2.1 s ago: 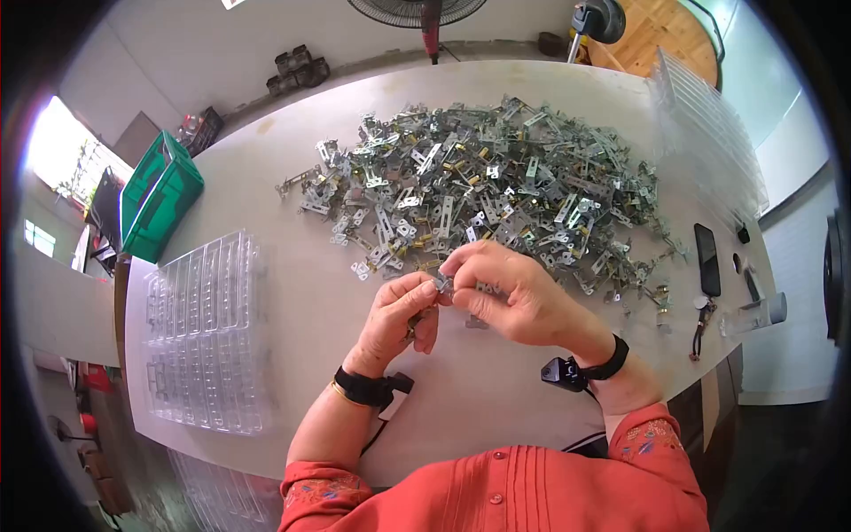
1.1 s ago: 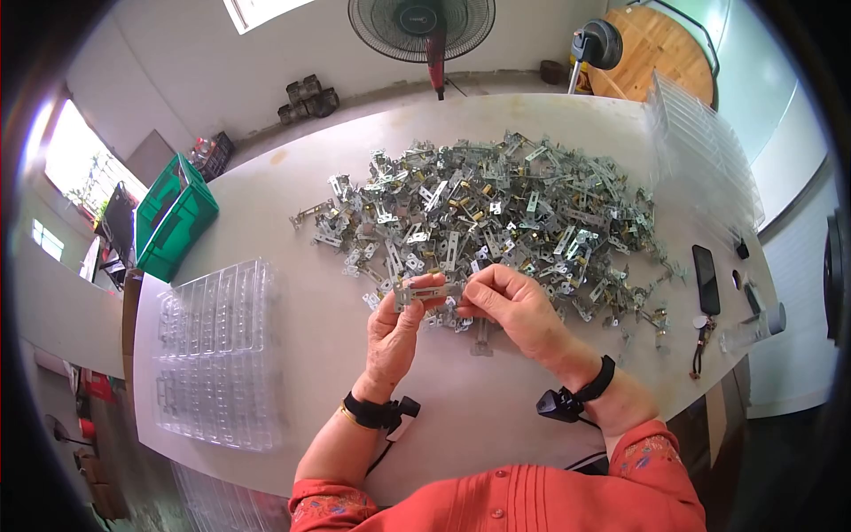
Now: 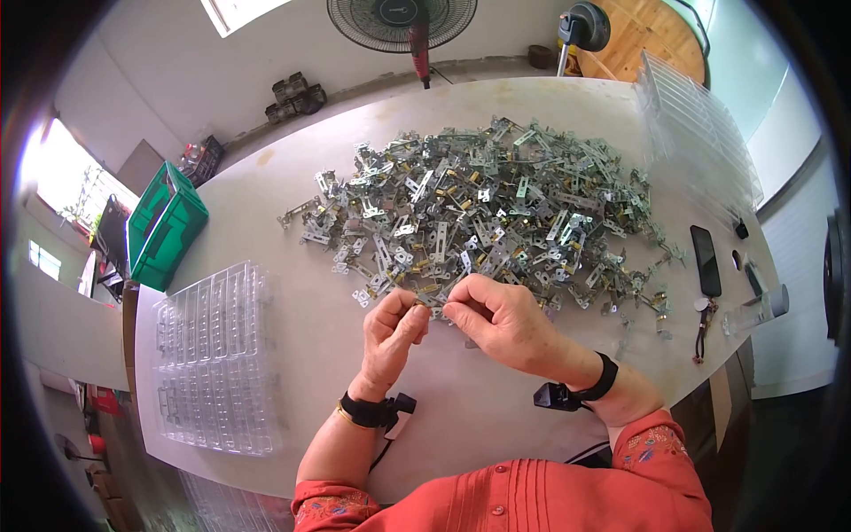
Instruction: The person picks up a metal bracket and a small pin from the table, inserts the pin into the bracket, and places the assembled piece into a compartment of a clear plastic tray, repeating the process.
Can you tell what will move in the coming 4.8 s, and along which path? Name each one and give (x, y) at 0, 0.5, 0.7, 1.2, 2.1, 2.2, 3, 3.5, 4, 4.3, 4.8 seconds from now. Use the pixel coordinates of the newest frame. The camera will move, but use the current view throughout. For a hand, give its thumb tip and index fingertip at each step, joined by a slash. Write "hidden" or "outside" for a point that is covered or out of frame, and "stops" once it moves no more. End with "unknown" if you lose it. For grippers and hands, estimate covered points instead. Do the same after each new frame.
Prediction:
slotted metal bracket: (423, 311) (429, 308) (428, 316) (418, 325) (415, 320) (415, 321) (449, 329) (437, 324) (450, 304) (440, 285) (437, 307)
small metal pin: (439, 307) (441, 304) (442, 308) (457, 280) (446, 294) (446, 296) (445, 305) (448, 300) (459, 272) (448, 288) (453, 293)
left hand: (422, 307)/(425, 315) (436, 314)/(431, 322) (442, 320)/(437, 324) (425, 308)/(429, 320) (415, 306)/(421, 317) (417, 305)/(422, 317) (460, 338)/(444, 340) (449, 319)/(438, 322) (445, 318)/(458, 316) (435, 307)/(443, 297) (445, 314)/(439, 298)
right hand: (452, 311)/(458, 311) (450, 314)/(451, 299) (453, 313)/(455, 306) (469, 284)/(472, 283) (459, 298)/(462, 295) (459, 299)/(458, 295) (454, 302)/(452, 304) (456, 295)/(457, 302) (472, 271)/(469, 273) (464, 293)/(465, 290) (466, 298)/(468, 293)

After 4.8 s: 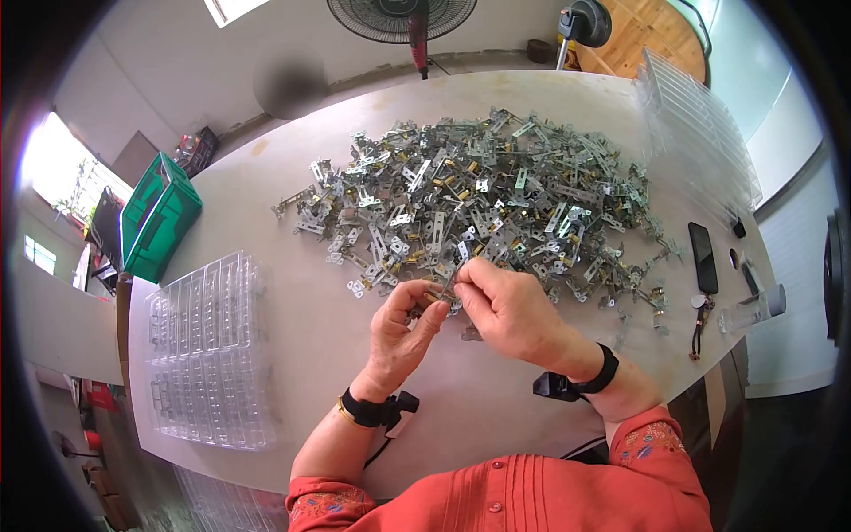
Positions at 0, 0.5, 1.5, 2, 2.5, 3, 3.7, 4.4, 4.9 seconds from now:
slotted metal bracket: (433, 298) (433, 292) (437, 307) (446, 298) (468, 330) (455, 302) (343, 233) (135, 315) (152, 322)
small metal pin: (451, 283) (462, 271) (442, 282) (448, 275) (486, 298) (512, 280) (440, 391) (437, 385) (436, 376)
left hand: (442, 306)/(436, 289) (439, 302)/(430, 286) (452, 311)/(439, 294) (447, 325)/(452, 323) (469, 348)/(464, 334) (449, 316)/(442, 302) (348, 236)/(348, 238) (140, 313)/(136, 316) (153, 323)/(147, 326)
right hand: (464, 289)/(466, 284) (475, 278)/(478, 274) (461, 288)/(458, 279) (463, 281)/(456, 276) (494, 296)/(489, 299) (516, 286)/(507, 284) (451, 392)/(450, 395) (447, 386)/(446, 392) (445, 377)/(442, 380)

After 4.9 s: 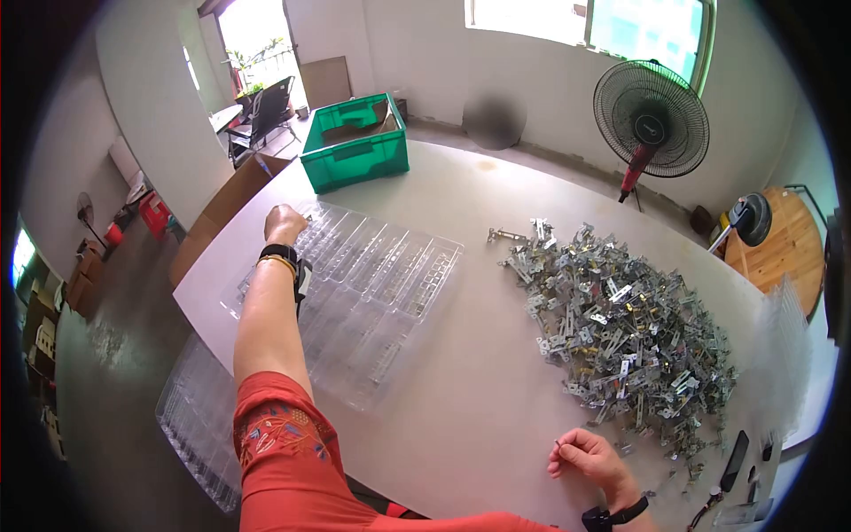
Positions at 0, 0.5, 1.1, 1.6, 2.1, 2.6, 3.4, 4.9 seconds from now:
small metal pin: (557, 443) (557, 443) (554, 447) (554, 457) stops
left hand: (301, 223)/(291, 220) (298, 225)/(293, 222) (388, 182)/(377, 183) (657, 322)/(646, 316) (563, 315)/(555, 315) (561, 335)/(554, 333) (553, 354)/(549, 330) (555, 353)/(549, 341)
right hand: (564, 447)/(558, 449) (564, 445)/(559, 448) (563, 450)/(555, 454) (565, 457)/(555, 462) (566, 461)/(553, 464) stops

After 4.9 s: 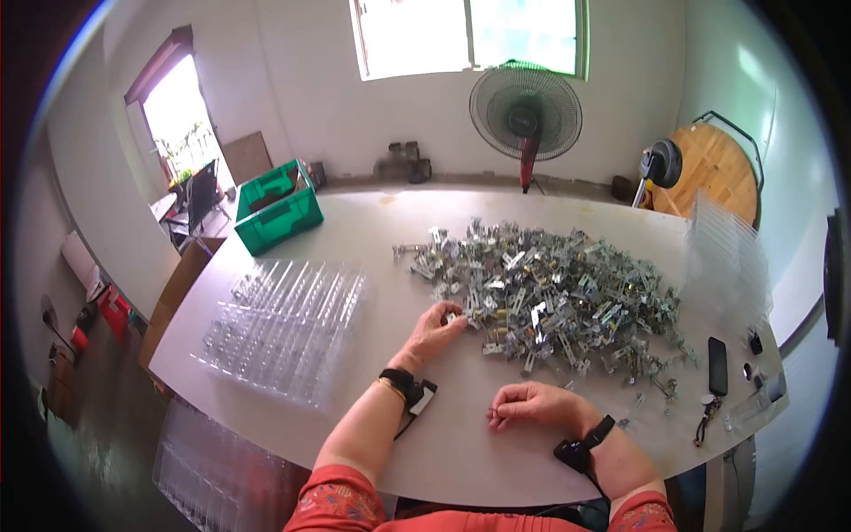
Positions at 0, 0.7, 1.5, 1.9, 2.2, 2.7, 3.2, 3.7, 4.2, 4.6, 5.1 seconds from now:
small metal pin: (491, 411) (487, 407) (488, 408) (489, 406) (487, 405) (433, 430) (424, 423) (442, 433) (452, 429) (451, 434) (449, 436)
slotted metal bracket: (459, 319) (456, 319) (455, 319) (456, 316) (455, 316) (454, 315) (456, 316) (466, 311) (456, 304) (454, 299) (455, 308)
left hand: (464, 323)/(460, 317) (463, 319)/(461, 311) (463, 325)/(460, 309) (464, 321)/(460, 306) (463, 325)/(460, 310) (448, 292)/(451, 297) (449, 291)/(450, 300) (470, 317)/(461, 306) (453, 309)/(449, 307) (450, 299)/(446, 301) (441, 298)/(436, 314)
right hand: (499, 410)/(494, 417) (495, 408)/(490, 413) (494, 411)/(492, 414) (495, 404)/(493, 408) (495, 405)/(489, 411) (442, 431)/(440, 437) (433, 423)/(429, 434) (455, 431)/(453, 439) (464, 426)/(463, 435) (463, 430)/(464, 441) (461, 431)/(460, 443)

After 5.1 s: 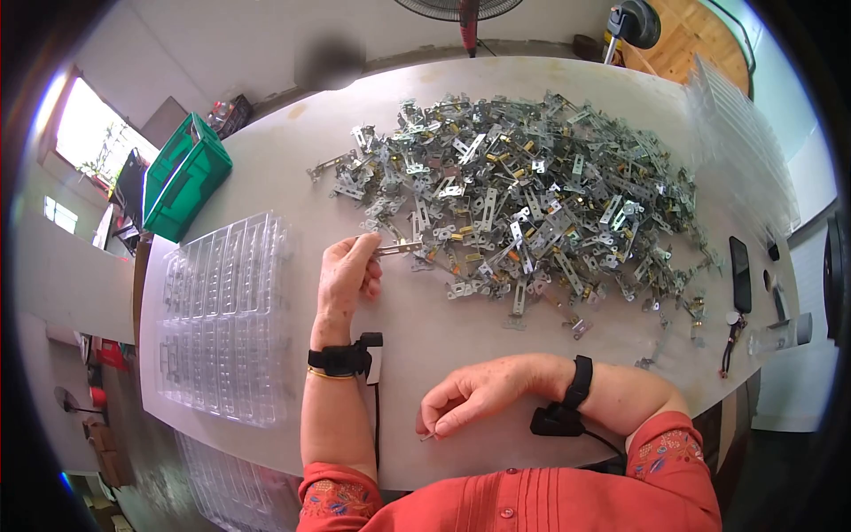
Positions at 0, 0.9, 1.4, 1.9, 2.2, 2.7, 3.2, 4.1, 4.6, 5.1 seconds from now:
small metal pin: (427, 438) (428, 435) (428, 324) (464, 254) (471, 255) (472, 257) (474, 255) (477, 255) (478, 257) (485, 256)
slotted metal bracket: (395, 249) (396, 252) (394, 242) (411, 251) (430, 266) (437, 261) (459, 259) (445, 257) (447, 258) (467, 258)
left hand: (374, 233)/(375, 256) (400, 257)/(395, 240) (404, 241)/(392, 237) (403, 227)/(406, 234) (428, 232)/(438, 250) (442, 239)/(444, 253) (467, 257)/(460, 266) (428, 233)/(436, 248) (432, 238)/(437, 252) (455, 250)/(453, 264)
right hand: (440, 433)/(444, 439) (440, 431)/(440, 438) (446, 332)/(439, 343) (480, 262)/(471, 272) (485, 258)/(479, 269) (483, 260)/(480, 264) (484, 258)/(481, 260) (488, 258)/(491, 266) (488, 258)/(493, 267) (495, 253)/(486, 258)

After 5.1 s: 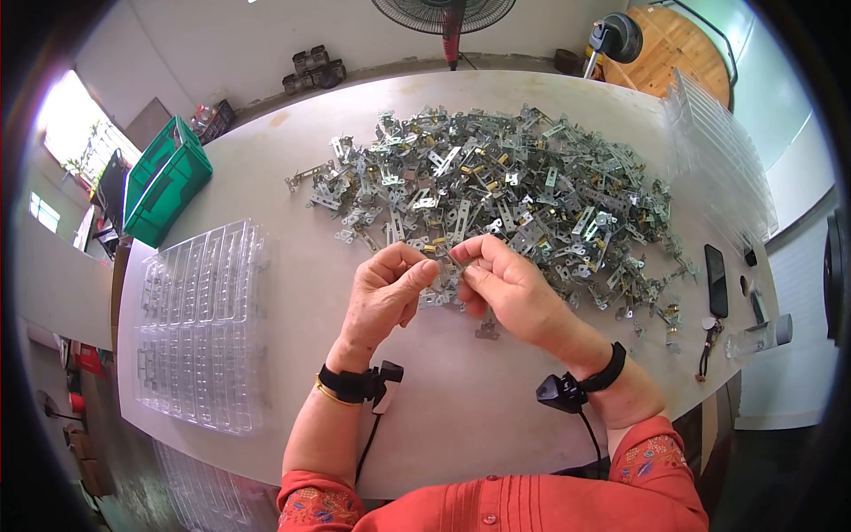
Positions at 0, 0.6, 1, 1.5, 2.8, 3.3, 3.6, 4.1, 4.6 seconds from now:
small metal pin: (457, 266) (463, 256) (453, 256) (461, 245) (442, 274) (457, 278) (486, 255) (461, 280) (459, 277)
slotted metal bracket: (440, 267) (430, 267) (426, 272) (419, 246) (431, 270) (440, 286) (447, 285) (421, 292) (432, 283)
left hand: (428, 260)/(426, 273) (426, 256)/(425, 275) (390, 237)/(432, 263) (403, 255)/(416, 223) (437, 272)/(430, 281) (452, 292)/(436, 295) (452, 289)/(444, 298) (425, 268)/(427, 278) (430, 272)/(430, 286)
right hand: (467, 263)/(459, 268) (467, 264)/(470, 263) (461, 273)/(464, 268) (478, 240)/(470, 245) (454, 276)/(455, 266) (466, 282)/(469, 282) (494, 258)/(489, 264) (470, 284)/(467, 291) (470, 284)/(471, 293)

